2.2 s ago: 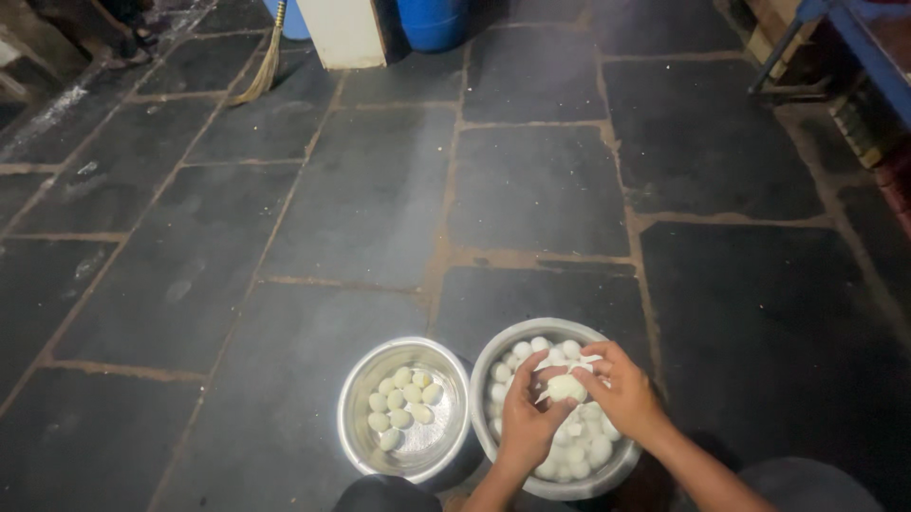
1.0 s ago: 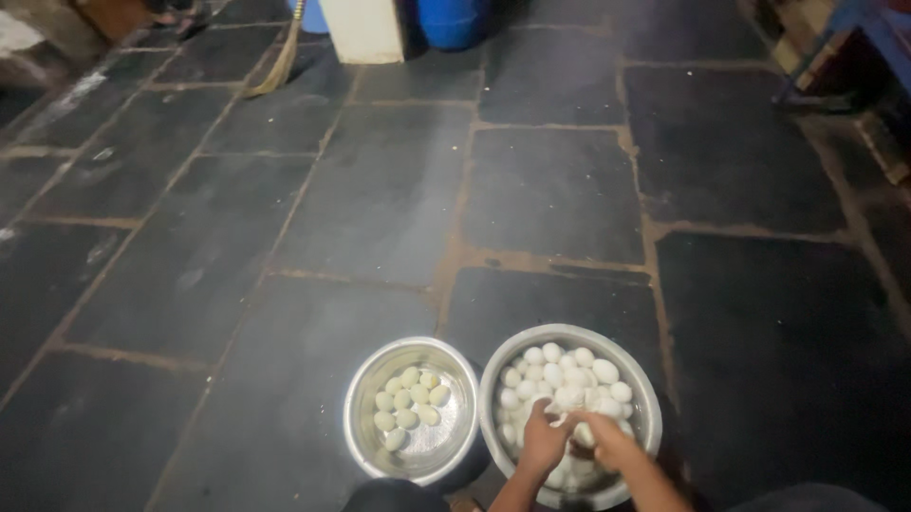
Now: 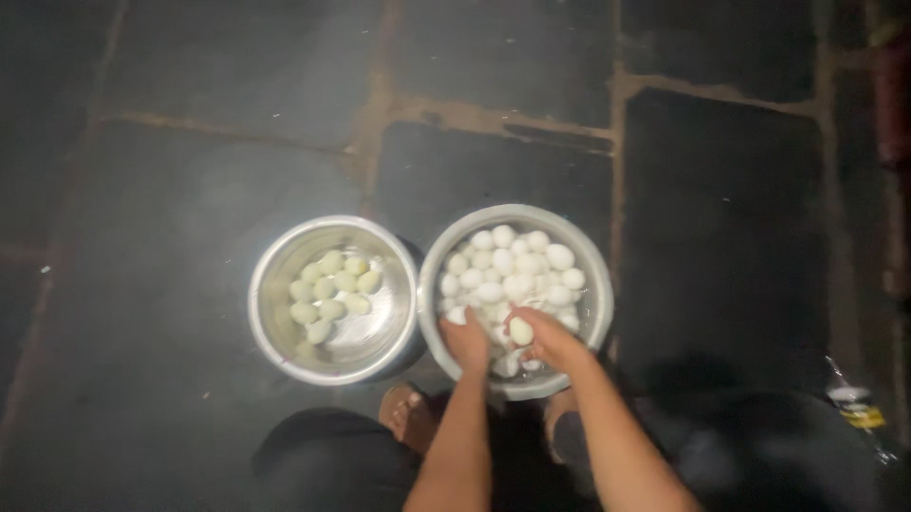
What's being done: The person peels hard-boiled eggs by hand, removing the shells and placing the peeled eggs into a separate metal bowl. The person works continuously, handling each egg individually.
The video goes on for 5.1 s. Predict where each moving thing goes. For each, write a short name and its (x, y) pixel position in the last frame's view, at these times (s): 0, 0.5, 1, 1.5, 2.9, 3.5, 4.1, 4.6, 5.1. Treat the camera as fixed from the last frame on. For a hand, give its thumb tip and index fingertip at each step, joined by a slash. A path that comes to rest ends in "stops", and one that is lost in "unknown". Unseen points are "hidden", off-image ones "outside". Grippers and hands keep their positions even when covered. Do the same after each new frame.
hard-boiled egg: (521, 331) (375, 315) (347, 333) stops
hard-boiled egg: hidden hidden hidden (522, 338) (530, 327) (518, 324) (527, 326) (542, 342) (545, 336)
left hand: (465, 307)/(443, 312) (469, 297)/(463, 305) (462, 304)/(459, 298) (491, 295)/(488, 282) (512, 304)/(518, 295) (520, 311)/(507, 303) (522, 323)/(515, 306) (536, 339)/(539, 313) (540, 345)/(541, 311)
right hand: (515, 308)/(507, 321) (355, 324)/(361, 319) (465, 284)/(457, 275) (513, 344)/(529, 337) (530, 361)/(536, 332) (542, 333)/(546, 327) (552, 338)/(551, 331) (570, 346)/(566, 333) (601, 327)/(593, 315)

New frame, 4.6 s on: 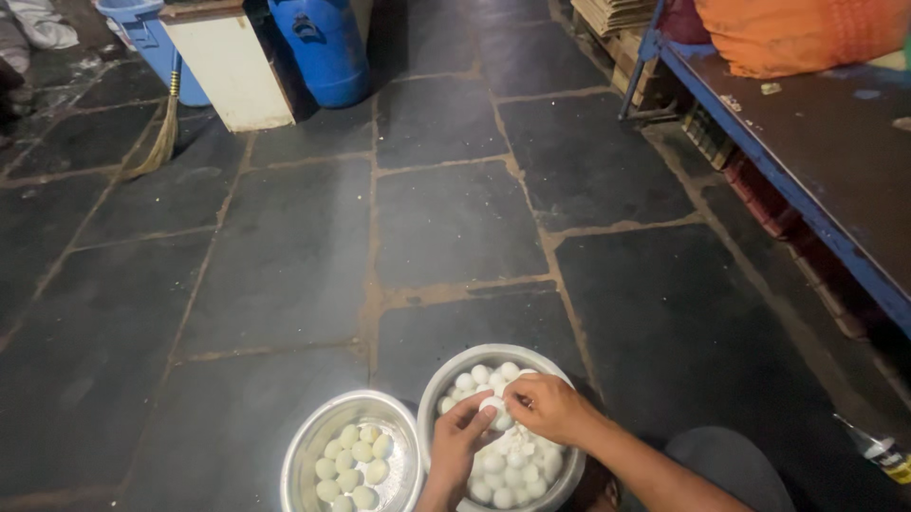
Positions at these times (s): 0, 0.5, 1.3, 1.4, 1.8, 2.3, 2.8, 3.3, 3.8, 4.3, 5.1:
left hand: (489, 409)/(493, 394) (492, 412)/(492, 391) (486, 402)/(485, 382) (490, 404)/(489, 383) (502, 412)/(497, 389) (503, 415)/(491, 387) (505, 420)/(485, 403) (499, 415)/(485, 392) (494, 411)/(481, 389) (490, 410)/(484, 384) (506, 414)/(485, 385)
right hand: (509, 405)/(507, 398) (527, 386)/(524, 382) (514, 400)/(510, 392) (513, 399)/(512, 392) (521, 384)/(518, 379) (515, 391)/(510, 391) (518, 383)/(512, 376) (509, 382)/(504, 383) (511, 384)/(502, 380) (526, 371)/(528, 379) (516, 385)/(514, 383)

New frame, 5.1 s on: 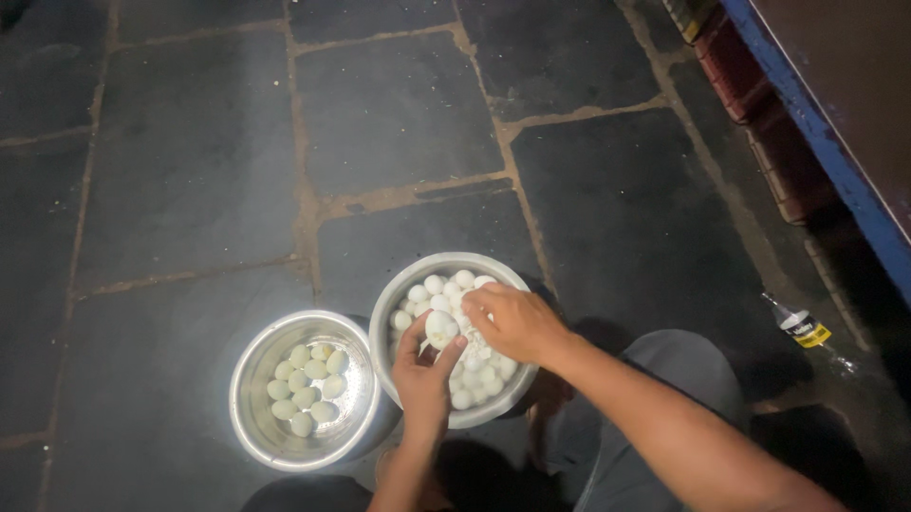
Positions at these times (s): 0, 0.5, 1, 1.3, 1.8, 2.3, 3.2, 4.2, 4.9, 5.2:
left hand: (462, 341)/(436, 311) (461, 343)/(439, 316) (459, 343)/(435, 317) (461, 344)/(435, 315) (463, 346)/(439, 313) (461, 342)/(442, 308) (463, 348)/(431, 309) (438, 347)/(438, 306) (453, 345)/(434, 302) (455, 348)/(438, 302)
right hand: (471, 309)/(469, 305) (461, 330)/(464, 323) (463, 335)/(465, 322) (474, 318)/(477, 307) (474, 317)/(474, 310) (469, 312)/(466, 307) (459, 312)/(458, 305) (467, 305)/(468, 295) (461, 307)/(463, 303) (450, 334)/(448, 323)

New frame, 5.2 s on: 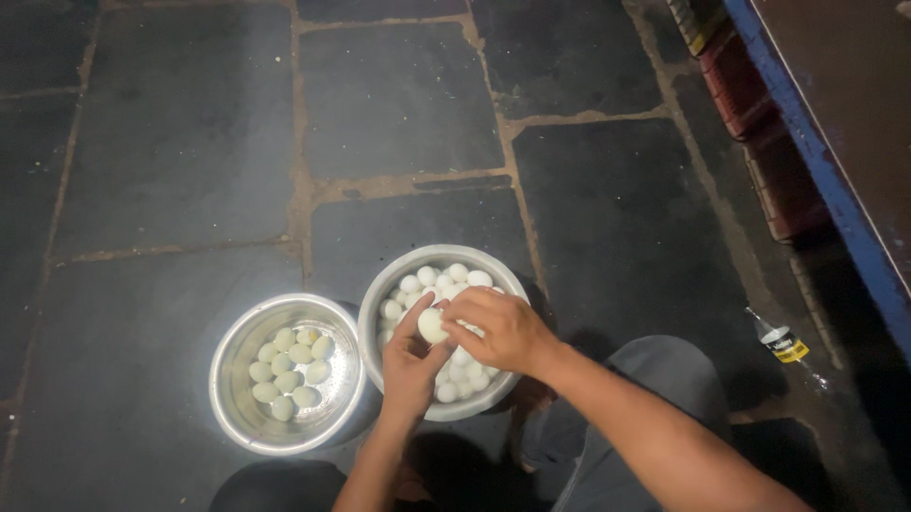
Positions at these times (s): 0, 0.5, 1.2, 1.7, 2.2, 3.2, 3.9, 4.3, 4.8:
hard-boiled egg: (434, 324) (423, 319) (378, 327) (349, 347) (386, 336) (294, 345) (343, 352) (390, 332) (415, 322)
left hand: (452, 341)/(437, 294) (451, 336)/(430, 289) (453, 338)/(430, 297) (453, 341)/(430, 293) (462, 348)/(437, 298) (391, 308)/(407, 292) (424, 314)/(413, 282) (462, 331)/(433, 309) (468, 359)/(474, 342)
right hand: (449, 327)/(448, 316) (452, 321)/(443, 311) (451, 318)/(454, 308) (453, 322)/(450, 308) (460, 317)/(460, 309) (435, 331)/(430, 321) (469, 284)/(465, 277) (464, 346)/(463, 354) (481, 373)/(487, 370)

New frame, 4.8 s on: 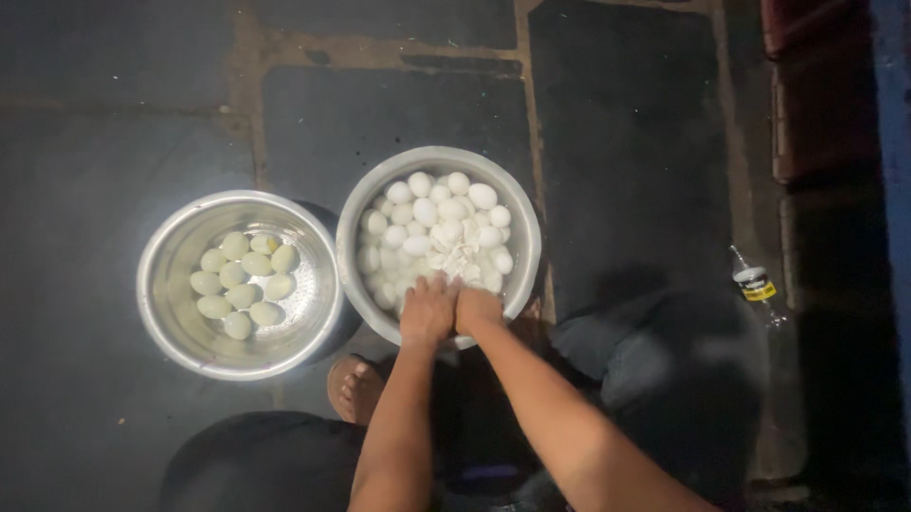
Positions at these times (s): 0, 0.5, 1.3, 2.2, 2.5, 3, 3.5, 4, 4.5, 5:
hard-boiled egg: (463, 260) (475, 258) (285, 307) (275, 339) stops
hard-boiled egg: hidden hidden hidden (452, 281) (424, 259) (453, 314) (450, 293) (432, 286) (433, 292) (441, 295)
left hand: (447, 299)/(454, 280) (464, 290)/(463, 279) (458, 297)/(442, 287) (406, 251)/(407, 228) (417, 260)/(422, 243) (432, 290)/(455, 281) (423, 284)/(451, 260) (429, 280)/(426, 267) (432, 283)/(430, 269) (440, 289)/(421, 266)
right hand: (457, 312)/(463, 309) (469, 240)/(460, 252) (292, 309)/(287, 290) (441, 297)/(457, 279) (420, 248)/(433, 237) (447, 345)/(443, 295) (438, 319)/(444, 276) (446, 307)/(431, 270) (454, 290)/(448, 276) (461, 289)/(461, 279)

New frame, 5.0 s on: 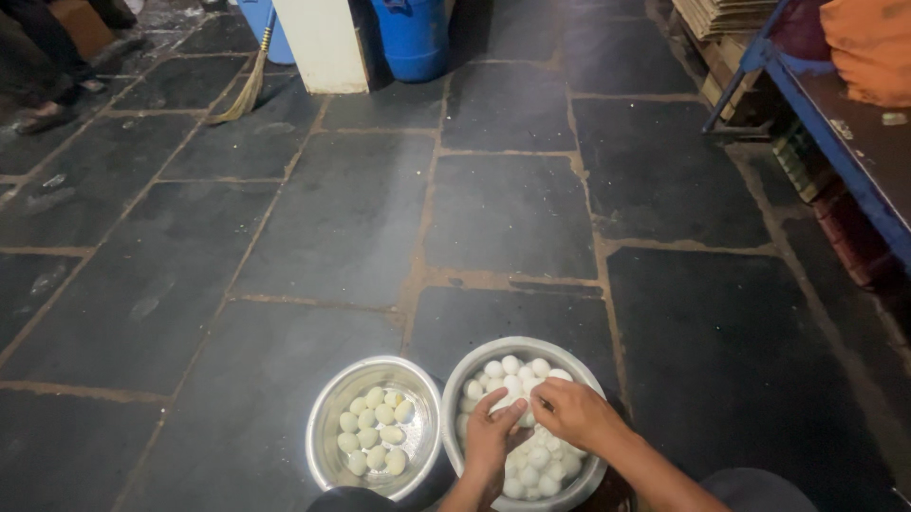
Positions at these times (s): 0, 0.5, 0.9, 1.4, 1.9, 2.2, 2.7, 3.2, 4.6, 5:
hard-boiled egg: (521, 411) (528, 409) (528, 404) (538, 400) (535, 388) (534, 384) (523, 382) (525, 389) (534, 394) (532, 394)
left hand: (520, 406)/(509, 393) (529, 407)/(520, 402) (527, 406)/(528, 390) (533, 406)/(531, 383) (538, 406)/(524, 387) (535, 403)/(525, 376) (510, 394)/(518, 371) (504, 384)/(529, 379) (541, 412)/(533, 379) (542, 410)/(529, 381)
right hand: (534, 403)/(535, 399) (538, 398)/(540, 392) (541, 397)/(538, 392) (562, 379)/(560, 374) (553, 383)/(544, 364) (554, 381)/(543, 356) (577, 365)/(560, 357) (548, 390)/(543, 366) (547, 383)/(545, 379) (548, 381)/(546, 371)

